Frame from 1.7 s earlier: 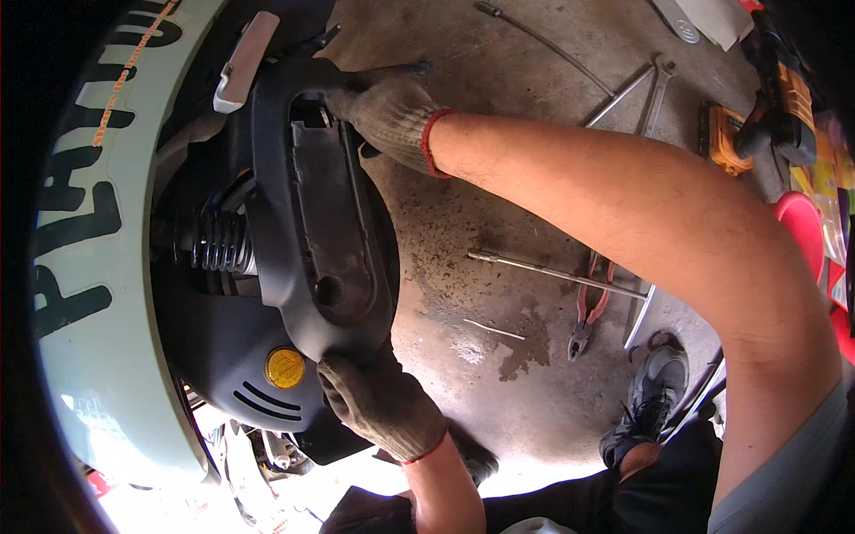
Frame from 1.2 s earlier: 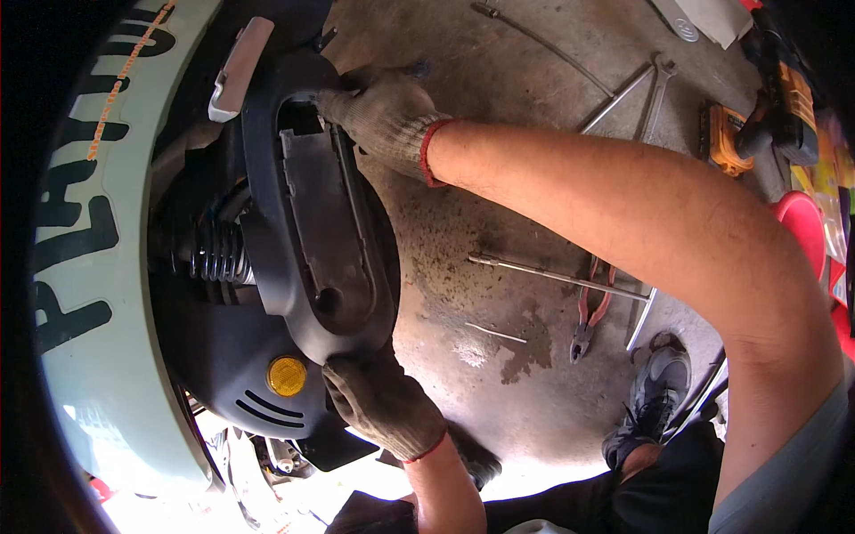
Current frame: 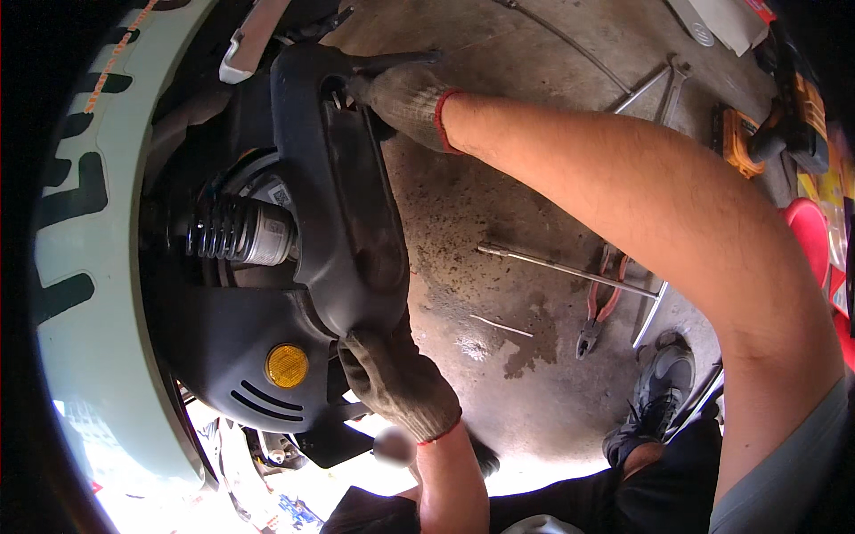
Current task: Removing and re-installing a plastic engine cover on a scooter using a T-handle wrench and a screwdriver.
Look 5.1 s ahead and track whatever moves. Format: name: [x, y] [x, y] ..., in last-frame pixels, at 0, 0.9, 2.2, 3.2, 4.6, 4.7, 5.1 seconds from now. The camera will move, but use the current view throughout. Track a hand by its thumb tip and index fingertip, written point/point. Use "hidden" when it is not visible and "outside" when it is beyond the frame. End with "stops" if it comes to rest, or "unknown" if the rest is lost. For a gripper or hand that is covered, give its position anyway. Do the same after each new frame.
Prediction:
black plastic engine cover: [342, 194] [342, 215] [343, 213] [349, 235] [347, 247] [347, 249] [365, 221]
chrome T-handle socket wrench: [577, 272] [577, 272] [587, 212] [576, 167] [547, 213] [546, 210] [542, 228]
left hand: [354, 336]/[350, 319] [360, 325]/[359, 292] [361, 319]/[360, 288] [385, 309]/[375, 278] [379, 317]/[377, 295] [377, 319]/[377, 295] [398, 307]/[387, 297]
right hand: [343, 91]/[355, 91] [538, 193]/[535, 163] [788, 225]/[772, 199] [751, 166]/[737, 152] [725, 224]/[714, 205] [726, 222]/[714, 202] [706, 233]/[698, 224]

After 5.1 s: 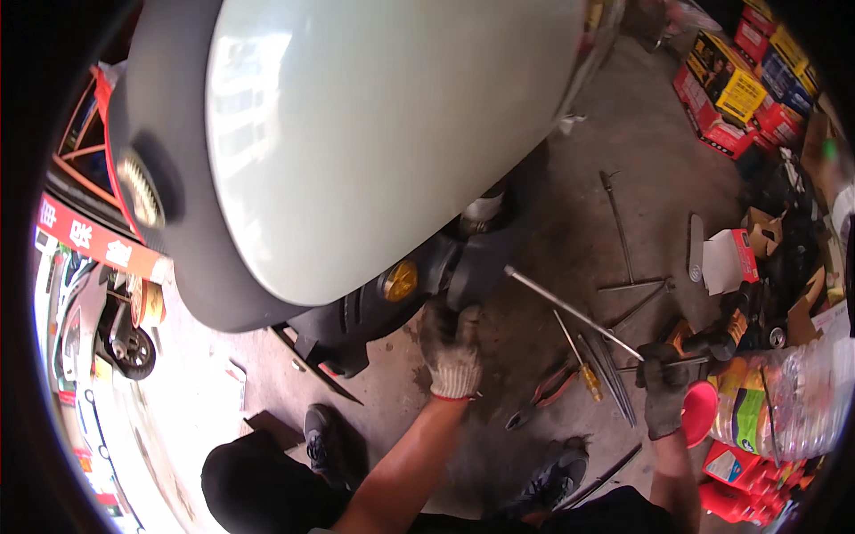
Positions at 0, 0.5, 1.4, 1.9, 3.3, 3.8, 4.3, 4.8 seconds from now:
black plastic engine cover: [500, 243] [518, 228] [524, 227] [531, 236] [473, 260] [468, 275] [470, 270] [483, 250]
chrome T-handle socket wrench: [580, 315] [570, 322] [565, 320] [572, 314] [594, 304] [604, 298] [599, 301] [592, 303]
right hand: [653, 357]/[649, 353] [640, 363]/[637, 359] [636, 354]/[633, 350] [645, 348]/[644, 342] [678, 339]/[677, 335] [687, 343]/[688, 332] [681, 344]/[678, 333] [674, 340]/[672, 334]

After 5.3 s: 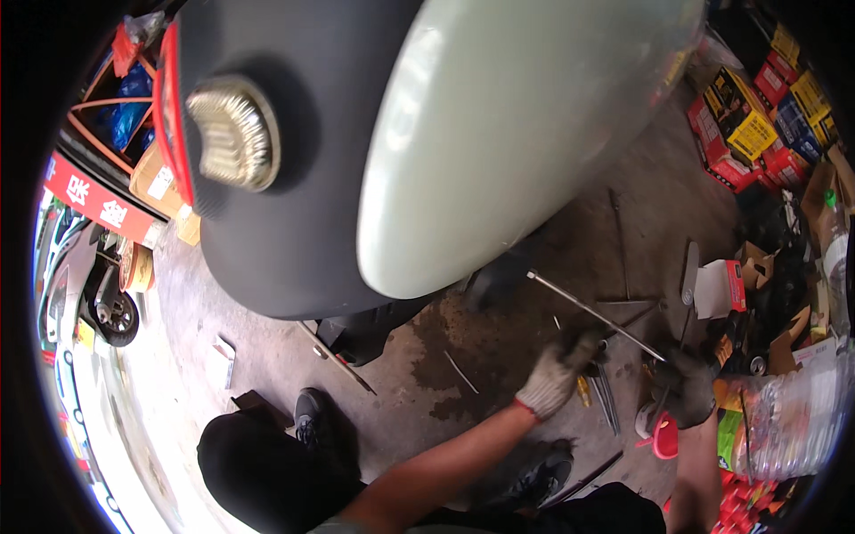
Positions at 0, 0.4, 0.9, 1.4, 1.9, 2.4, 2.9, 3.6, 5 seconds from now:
left hand: [587, 336]/[595, 337] [613, 320]/[623, 333] [615, 318]/[629, 335] [619, 329]/[632, 342] [634, 349]/[640, 361] [627, 335]/[637, 355] [620, 325]/[632, 348] [617, 315]/[626, 332] [608, 311]/[619, 334]
right hand: [671, 349]/[673, 353] [673, 374]/[677, 351] [682, 375]/[686, 356] [668, 381]/[676, 361] [685, 412]/[668, 424] [684, 397]/[701, 349] [675, 390]/[670, 383] [673, 389]/[655, 396] [666, 390]/[671, 371]

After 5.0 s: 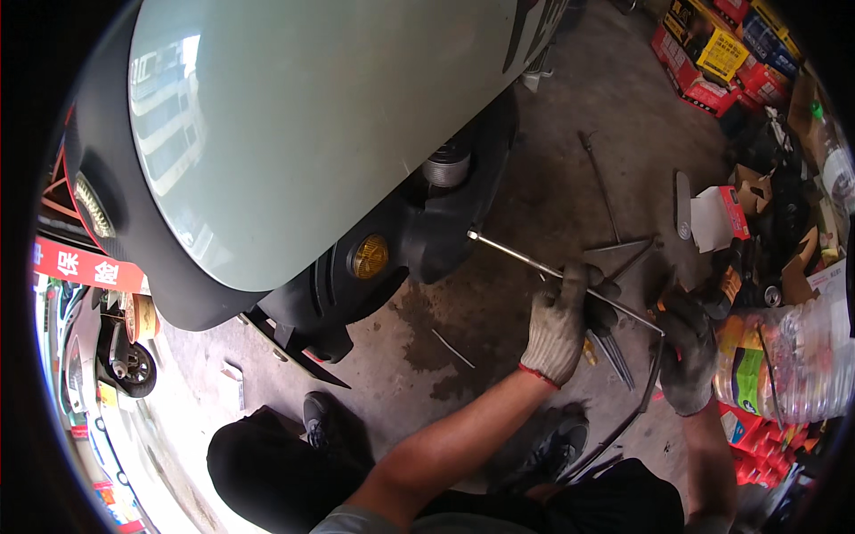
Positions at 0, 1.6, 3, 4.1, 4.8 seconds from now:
chrome T-handle socket wrench: [572, 280] [569, 282] [555, 284] [538, 303] [452, 356]
left hand: [579, 260]/[600, 283] [583, 264]/[598, 283] [587, 270]/[599, 288] [536, 268]/[542, 271] [465, 336]/[462, 329]
right hand: [670, 339]/[670, 318] [668, 309]/[652, 314] [631, 327]/[631, 305] [615, 362]/[615, 346] [668, 209]/[680, 209]

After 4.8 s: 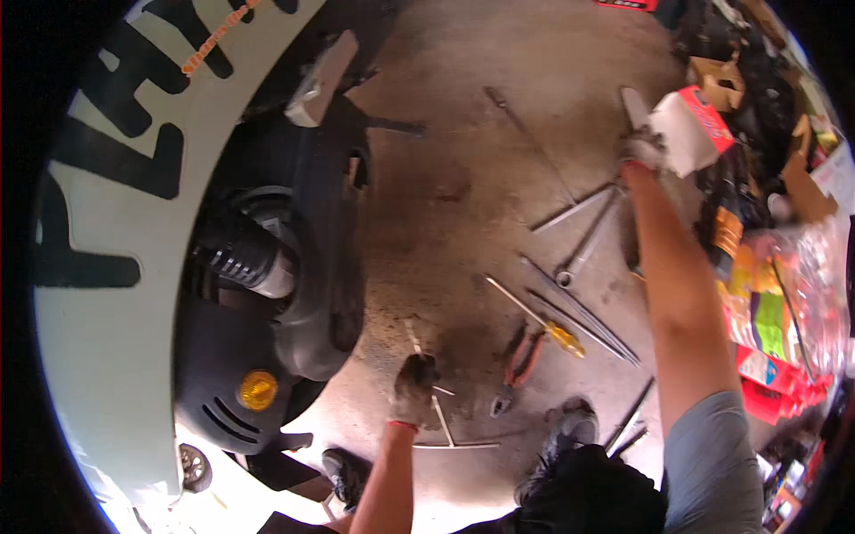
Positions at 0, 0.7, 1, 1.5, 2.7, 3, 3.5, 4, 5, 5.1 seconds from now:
silver oblong trim plate: [637, 117] [510, 169] [433, 296] [422, 305] [373, 261] [370, 260] [366, 262] [360, 257] stops
left hand: [432, 366]/[429, 359] [429, 336]/[432, 323] [419, 334]/[424, 319] [404, 343]/[409, 326] [414, 347]/[409, 334] [411, 347]/[414, 341] [408, 347]/[414, 335] [356, 383]/[324, 364] [340, 334]/[273, 288] [343, 333]/[278, 284]
right hand: [626, 136]/[641, 131] [534, 182]/[522, 172] [488, 276]/[458, 259] [462, 285]/[439, 258] [344, 292]/[375, 236] [340, 282]/[382, 228] [339, 288]/[379, 231] [339, 280]/[375, 235] [352, 195]/[379, 152] [355, 191]/[369, 170]

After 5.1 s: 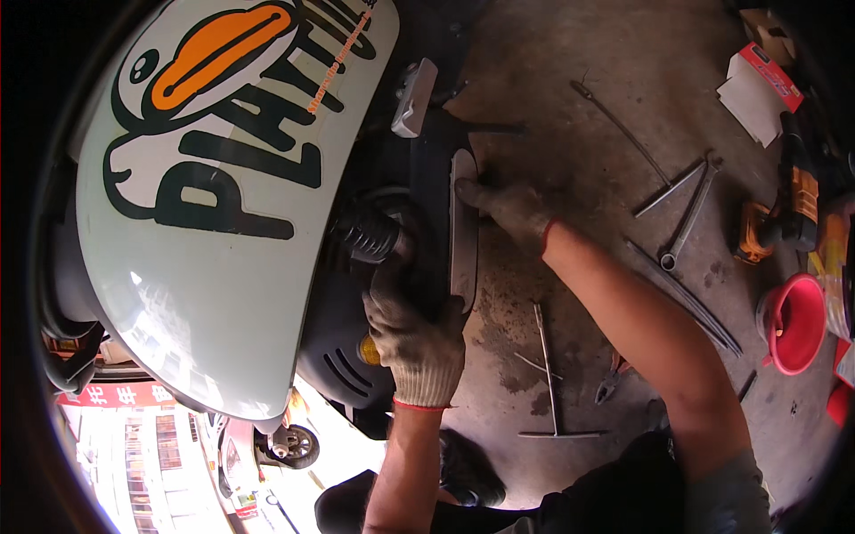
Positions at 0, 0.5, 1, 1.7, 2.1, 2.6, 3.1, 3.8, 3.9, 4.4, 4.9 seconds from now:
left hand: [454, 300]/[399, 256] [453, 301]/[408, 251] [451, 300]/[404, 250] [456, 293]/[409, 257] [454, 296]/[414, 259] [454, 297]/[411, 258] [433, 303]/[401, 262] [419, 307]/[400, 275] [420, 315]/[400, 292] [544, 367]/[537, 367] [559, 364]/[544, 358]
right hand: [462, 185]/[474, 169] [459, 180]/[454, 180] [473, 163]/[456, 173] [471, 259]/[456, 254] [447, 274]/[440, 269] [458, 164]/[475, 165] [436, 262]/[457, 206] [465, 138]/[464, 118] [486, 163]/[485, 148] [638, 331]/[630, 333] [693, 377]/[695, 361]

